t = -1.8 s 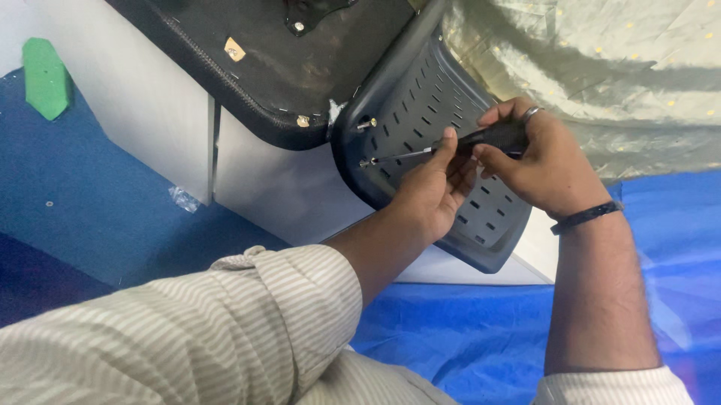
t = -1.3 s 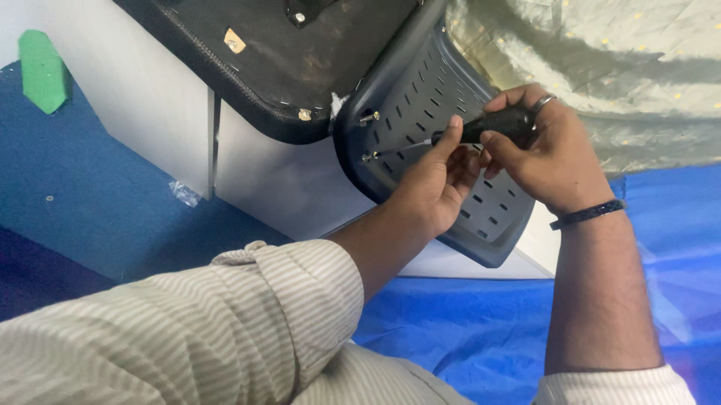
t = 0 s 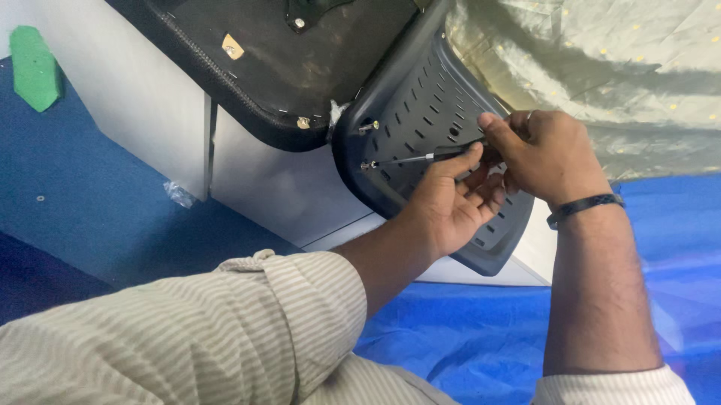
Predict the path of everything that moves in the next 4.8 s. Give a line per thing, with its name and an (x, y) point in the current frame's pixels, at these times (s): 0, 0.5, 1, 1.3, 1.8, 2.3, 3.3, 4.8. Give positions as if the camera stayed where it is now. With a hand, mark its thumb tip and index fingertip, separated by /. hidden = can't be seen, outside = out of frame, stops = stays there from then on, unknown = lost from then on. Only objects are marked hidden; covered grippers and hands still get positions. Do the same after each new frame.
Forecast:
black-handled screwdriver: (469, 151) (470, 151) (459, 146) (455, 138) (460, 137) (466, 143) (466, 152) (464, 151)
left hand: (472, 146)/(480, 153) (452, 144)/(462, 154) (430, 141)/(451, 149) (432, 127)/(447, 145) (435, 128)/(446, 141) (446, 136)/(456, 151) (441, 150)/(455, 157) (448, 139)/(473, 151)
right hand: (483, 122)/(496, 151) (483, 139)/(487, 144) (474, 135)/(482, 135) (466, 141)/(478, 109) (470, 131)/(486, 104) (481, 140)/(493, 118) (482, 143)/(492, 142) (482, 119)/(486, 146)

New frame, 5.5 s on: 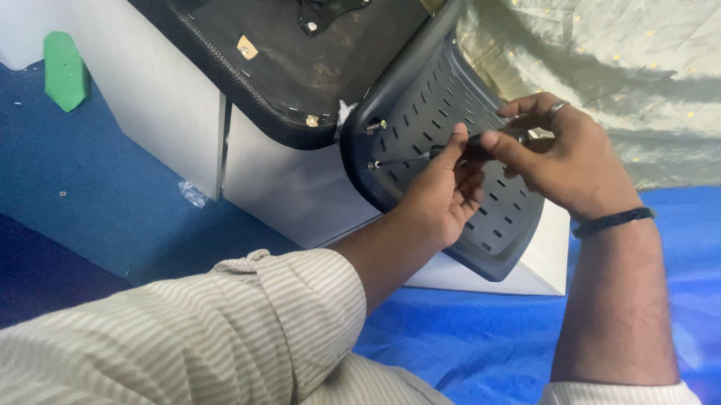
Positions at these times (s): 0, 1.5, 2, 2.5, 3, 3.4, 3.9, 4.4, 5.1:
black-handled screwdriver: (473, 147) (472, 162) (469, 157) (471, 153) (468, 152) (472, 147) (471, 150) (469, 148) (470, 154)
silver screw: (374, 165) (372, 167) (372, 167) (372, 170) (376, 173) (380, 177) (378, 182) (378, 182) (372, 176)
left hand: (460, 129)/(473, 151) (456, 146)/(463, 155) (455, 143)/(463, 153) (451, 142)/(460, 155) (440, 139)/(452, 157) (449, 141)/(454, 156) (446, 143)/(453, 164) (452, 138)/(460, 160) (454, 150)/(459, 154)
right hand: (490, 136)/(503, 126) (482, 145)/(497, 139) (479, 139)/(489, 146) (474, 159)/(486, 140) (473, 154)/(484, 130) (479, 148)/(487, 125) (473, 150)/(484, 125) (480, 154)/(485, 128) (488, 139)/(500, 145)

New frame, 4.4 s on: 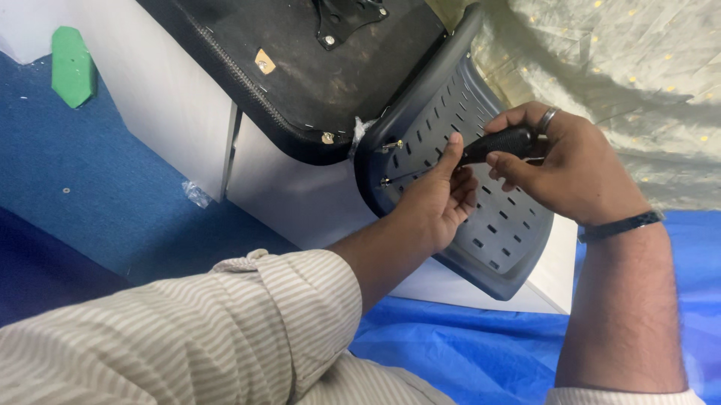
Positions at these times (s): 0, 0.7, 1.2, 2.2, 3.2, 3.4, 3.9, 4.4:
black-handled screwdriver: (475, 152) (476, 158) (474, 160) (476, 158) (472, 161) stops
silver screw: (385, 182) (379, 177) (378, 171) (382, 172) (378, 167) (379, 165) (374, 169) (369, 170)
right hand: (486, 158)/(492, 132) (494, 143)/(506, 150) (489, 138)/(502, 152) (486, 144)/(501, 154) (485, 140)/(501, 156) (491, 127)/(506, 160) (483, 155)/(496, 153) (480, 157)/(491, 149)

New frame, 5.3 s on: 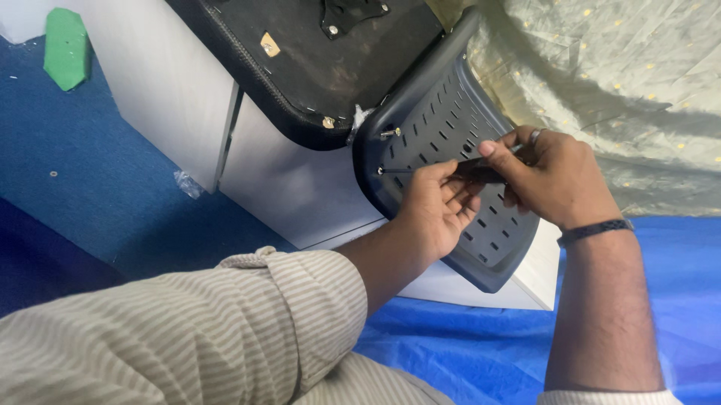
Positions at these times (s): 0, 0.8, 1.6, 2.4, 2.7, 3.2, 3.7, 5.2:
black-handled screwdriver: (473, 168) (470, 167) (463, 168) (463, 173) (455, 171) (465, 164) (460, 161) (529, 107)
silver screw: (380, 171) (377, 172) (374, 172) (375, 177) (376, 172) (378, 172) (375, 169) (400, 180)
silver screw: (392, 133) (392, 133) (392, 133) (392, 133) (392, 133) (392, 133) (392, 133) (410, 126)
left hand: (450, 154)/(466, 162) (454, 158)/(463, 172) (443, 158)/(453, 164) (452, 163)/(457, 173) (417, 158)/(433, 185) (382, 187)/(374, 170) (371, 182)/(373, 174) (387, 104)/(408, 89)
right hand: (479, 158)/(496, 156) (470, 166)/(481, 153) (475, 144)/(490, 173) (460, 181)/(470, 156) (466, 166)/(473, 166) (486, 182)/(490, 152) (478, 145)/(489, 159) (556, 108)/(573, 89)

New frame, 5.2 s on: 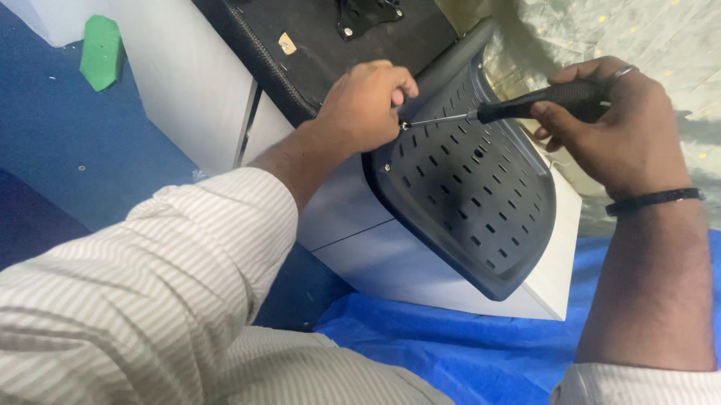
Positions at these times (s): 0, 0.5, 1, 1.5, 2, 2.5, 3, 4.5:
black-handled screwdriver: (518, 108) (519, 85) (530, 94) (526, 84) (516, 101) (513, 100) (506, 104) (498, 113)
silver screw: (402, 126) (401, 122) (409, 123) (409, 128) (409, 140) hidden hidden hidden
left hand: (391, 114)/(410, 100) (525, 99)/(520, 73) (517, 106)/(523, 90) (506, 105)/(515, 88) (498, 131)/(498, 96) (494, 125)/(501, 96) (495, 136)/(509, 75) (501, 150)/(494, 105)
right hand: (542, 106)/(558, 89) (580, 18)/(559, 54) (565, 57)/(572, 53) (559, 77)/(574, 41) (528, 81)/(554, 57) (531, 100)/(560, 55) (523, 85)/(557, 59) (516, 104)/(559, 75)

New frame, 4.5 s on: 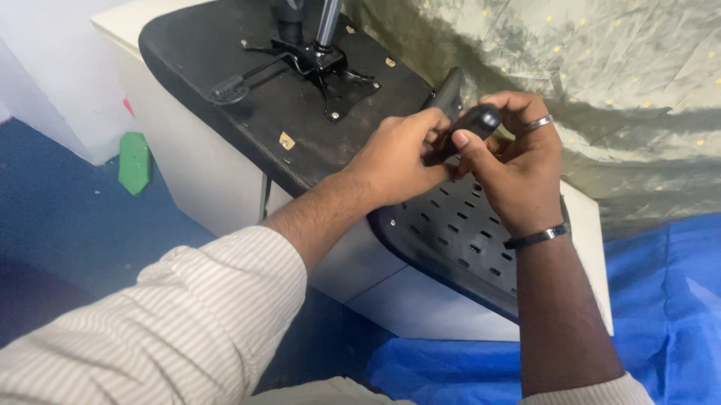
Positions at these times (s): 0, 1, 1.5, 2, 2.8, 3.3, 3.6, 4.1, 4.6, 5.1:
black-handled screwdriver: (448, 144) (442, 163) (439, 169) (442, 173) (443, 174) (430, 170) (429, 180) (458, 177) stops
silver screw: hidden hidden hidden hidden (383, 201) (365, 196) (365, 193) (388, 193) (394, 190) (394, 193)
left hand: (461, 173)/(447, 137) (445, 186)/(442, 156) (443, 188)/(444, 156) (420, 179)/(436, 151) (369, 204)/(358, 195) (347, 198)/(336, 193) (350, 197)/(341, 191) (375, 197)/(367, 184) (381, 203)/(375, 190) (384, 210)/(370, 184)
right hand: (459, 134)/(488, 104) (448, 154)/(466, 126) (443, 159)/(467, 135) (445, 159)/(475, 136) (452, 147)/(467, 145) (440, 175)/(452, 144) (444, 170)/(458, 163) (477, 171)/(491, 152) (487, 177)/(499, 167) (473, 169)/(493, 169)

